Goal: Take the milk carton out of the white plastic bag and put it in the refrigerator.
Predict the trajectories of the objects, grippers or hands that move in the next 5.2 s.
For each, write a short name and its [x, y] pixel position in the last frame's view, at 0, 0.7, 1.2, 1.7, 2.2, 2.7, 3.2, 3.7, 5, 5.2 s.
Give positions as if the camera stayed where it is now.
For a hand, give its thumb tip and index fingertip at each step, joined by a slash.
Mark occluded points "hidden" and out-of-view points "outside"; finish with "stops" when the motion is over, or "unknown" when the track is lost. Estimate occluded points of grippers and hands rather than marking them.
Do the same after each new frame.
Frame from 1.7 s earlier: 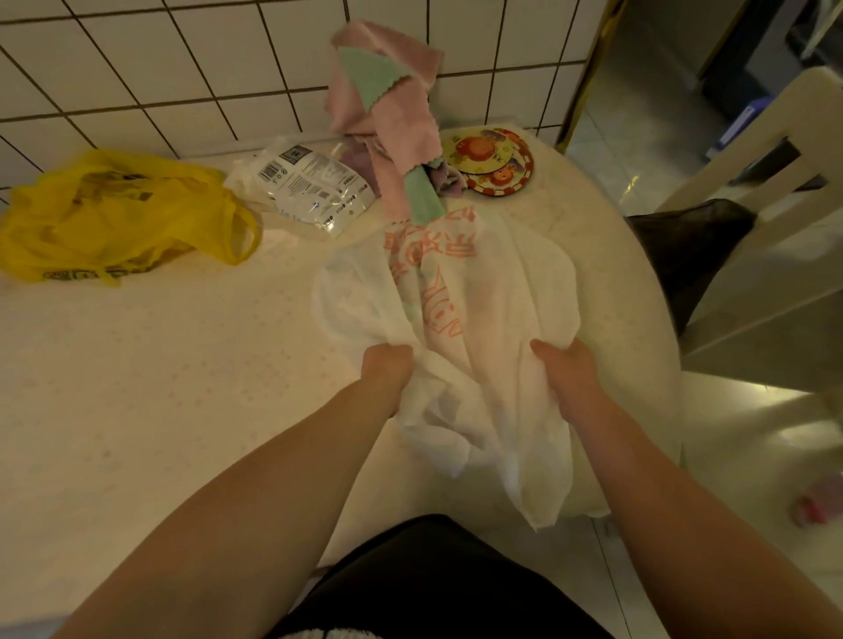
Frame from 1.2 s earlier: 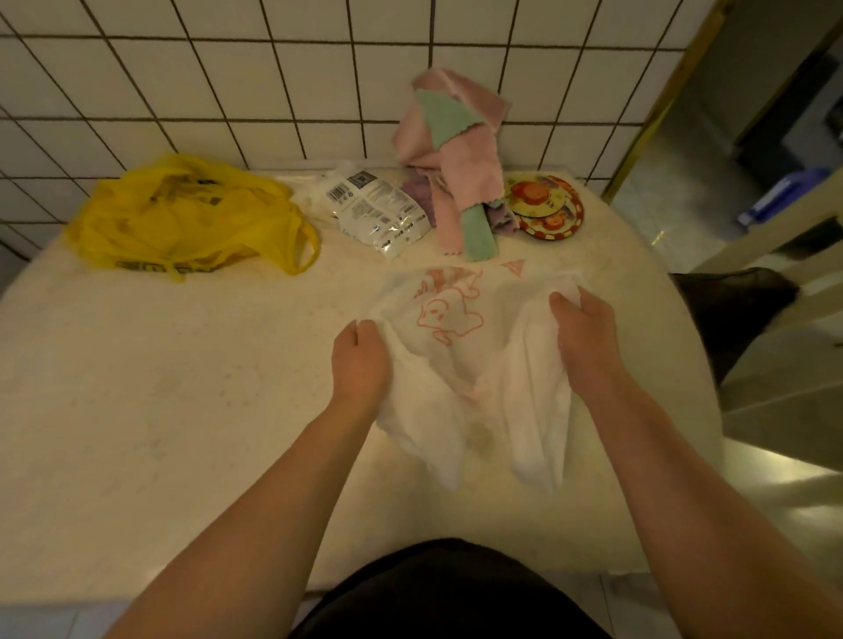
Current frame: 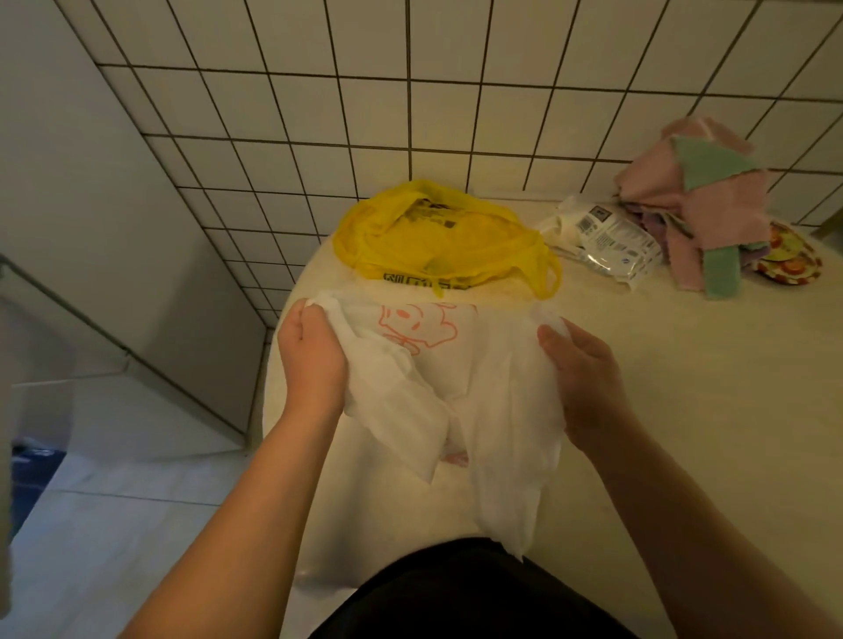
white plastic bag with red print: [441, 389] [446, 408] [448, 403] [450, 389] [458, 389] [467, 364] [460, 360] [456, 375] [422, 385] [420, 391]
left hand: [314, 315]/[338, 323] [369, 371]/[355, 346] [395, 424]/[386, 383] [413, 360]/[414, 372] [429, 347]/[422, 352] [383, 289]/[395, 290] [373, 247]/[368, 248] [382, 295]/[371, 283] [383, 463]/[375, 431] [414, 475]/[422, 447]
right hand: [542, 331]/[524, 323] [531, 361]/[556, 305] [466, 421]/[487, 393] [442, 408]/[466, 367] [488, 369]/[487, 374] [534, 245]/[531, 250] [481, 296]/[486, 277] [501, 276]/[493, 263] [508, 412]/[491, 381] [496, 457]/[486, 418]

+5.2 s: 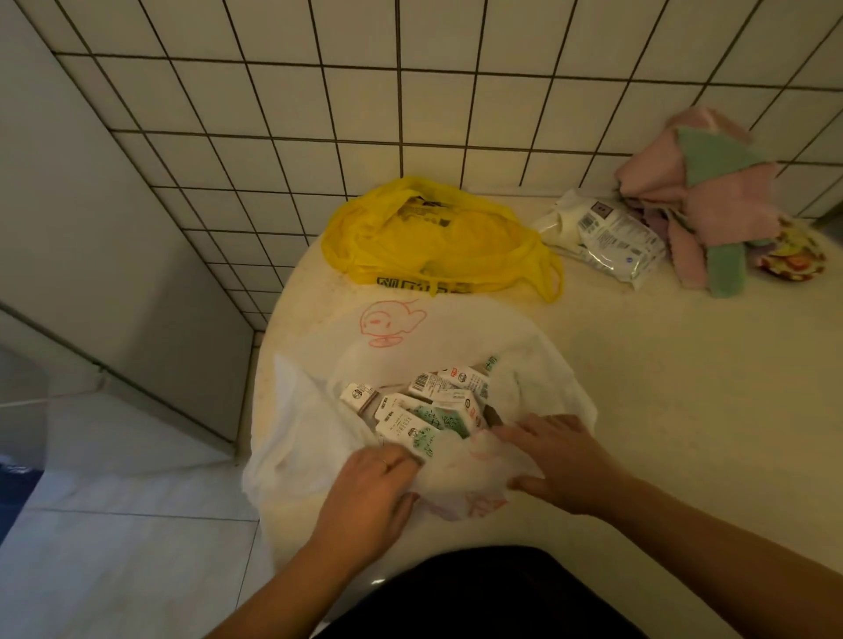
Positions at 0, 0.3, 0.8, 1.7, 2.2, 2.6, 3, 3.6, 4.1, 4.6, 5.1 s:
white plastic bag with red print: [421, 408] [426, 429] [432, 435] [424, 409] [427, 409] [423, 400] [423, 418] [427, 427] stops
green and white milk carton: [408, 433] [408, 433] [408, 433] [408, 433] [408, 433] [408, 433] [408, 433] [435, 448] [427, 451] [401, 416] outside
green and white milk carton: [457, 410] [457, 410] [457, 410] [457, 410] [457, 410] [457, 410] [457, 410] [454, 404] [476, 408] [528, 419] outside
left hand: [418, 504]/[425, 472] [446, 545]/[460, 503] [360, 382]/[361, 365] [336, 328]/[340, 315] [343, 339]/[343, 324] [396, 434]/[387, 421] [417, 522]/[423, 483] [422, 445]/[416, 412] [413, 468]/[411, 418] [409, 465]/[377, 460] outside
right hand: [506, 481]/[493, 435] [551, 480]/[516, 454] [460, 376]/[455, 322] [467, 313]/[461, 318] [470, 316]/[463, 309] [460, 432]/[449, 386] [466, 443]/[480, 388] [443, 416]/[442, 380] [464, 417]/[470, 390] [558, 422]/[558, 418] outside

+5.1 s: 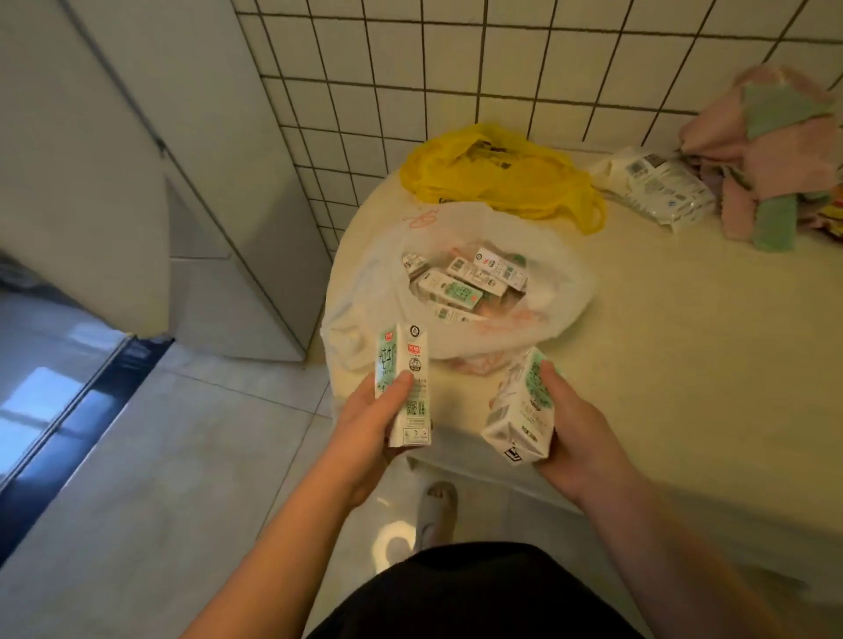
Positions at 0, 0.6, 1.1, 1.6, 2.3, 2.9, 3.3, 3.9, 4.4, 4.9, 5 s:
green and white milk carton: [403, 385] [193, 550] outside outside outside outside outside [30, 87] stops
green and white milk carton: [522, 407] [285, 525] outside outside outside outside outside [30, 80] [46, 94] [51, 88] [53, 83]
left hand: [413, 376]/[420, 369] [96, 624]/[153, 574] outside outside outside outside outside outside [1, 72]/[5, 79] outside/[22, 75] [1, 83]/[22, 71]
right hand: [535, 362]/[508, 373] [249, 523]/[239, 508] outside outside outside outside outside [3, 56]/[8, 78] [22, 87]/[47, 99] [29, 96]/[57, 88] [32, 92]/[58, 88]

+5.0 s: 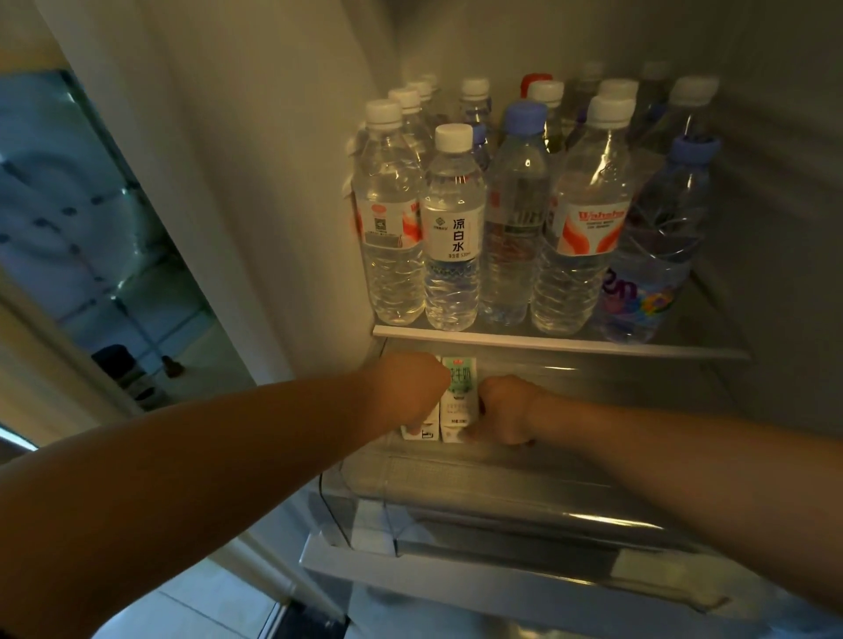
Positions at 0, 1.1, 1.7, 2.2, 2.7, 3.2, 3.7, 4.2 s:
green and white milk carton: [421, 411] [418, 393] [418, 393] [418, 393] [418, 393] hidden hidden hidden
left hand: [413, 425]/[426, 390] [448, 395]/[428, 395] outside/[408, 558] outside unknown
right hand: [460, 439]/[471, 411] [474, 383]/[476, 347] outside/[544, 584] outside unknown

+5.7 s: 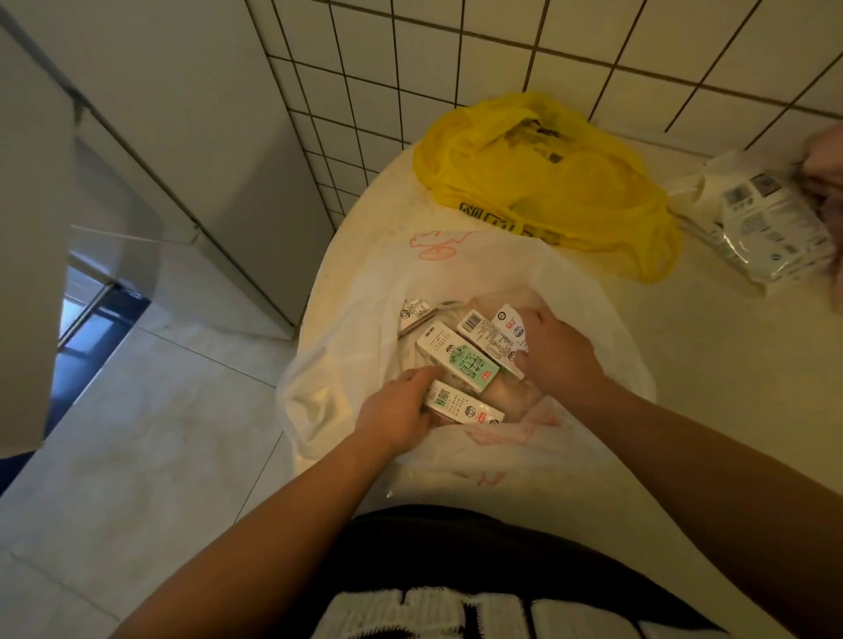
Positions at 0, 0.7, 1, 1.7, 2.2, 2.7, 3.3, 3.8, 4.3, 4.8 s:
green and white milk carton: [462, 406] [426, 385] [400, 400] outside outside outside outside outside outside outside
green and white milk carton: [512, 328] [502, 329] [490, 384] outside outside outside outside outside outside outside
left hand: [452, 414]/[442, 374] [410, 408]/[395, 389] [364, 409]/[363, 397] outside outside outside outside outside outside outside
right hand: [518, 347]/[520, 311] [516, 348]/[518, 302] [503, 376]/[504, 338] outside/[96, 634] outside outside outside outside outside outside

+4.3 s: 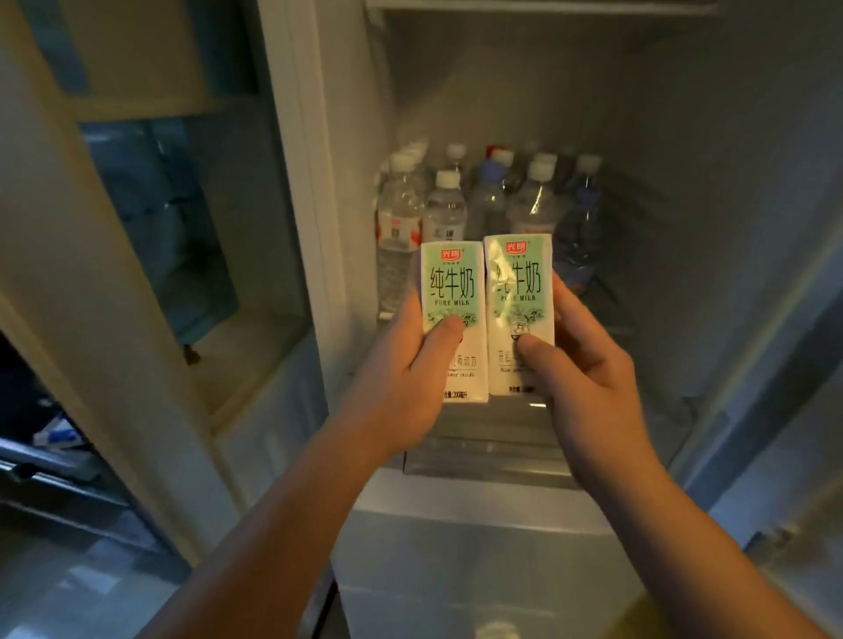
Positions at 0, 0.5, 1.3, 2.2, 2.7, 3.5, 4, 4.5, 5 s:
green and white milk carton: [454, 321] [466, 318] [484, 403] [473, 395] [467, 374] stops
green and white milk carton: [520, 314] [514, 316] [518, 406] [500, 394] [494, 371] stops
left hand: [456, 314]/[446, 259] [475, 290]/[487, 304] [480, 392]/[484, 402] [472, 426]/[460, 357] [465, 392]/[445, 373] [458, 346]/[447, 341] [461, 412]/[442, 348] outside/[412, 623] outside
right hand: [524, 341]/[537, 267] [512, 296]/[519, 290] [508, 387]/[515, 401] [515, 424]/[514, 407] [498, 391]/[509, 371] [476, 354]/[475, 339] [481, 430]/[496, 344] outside/[579, 630] outside

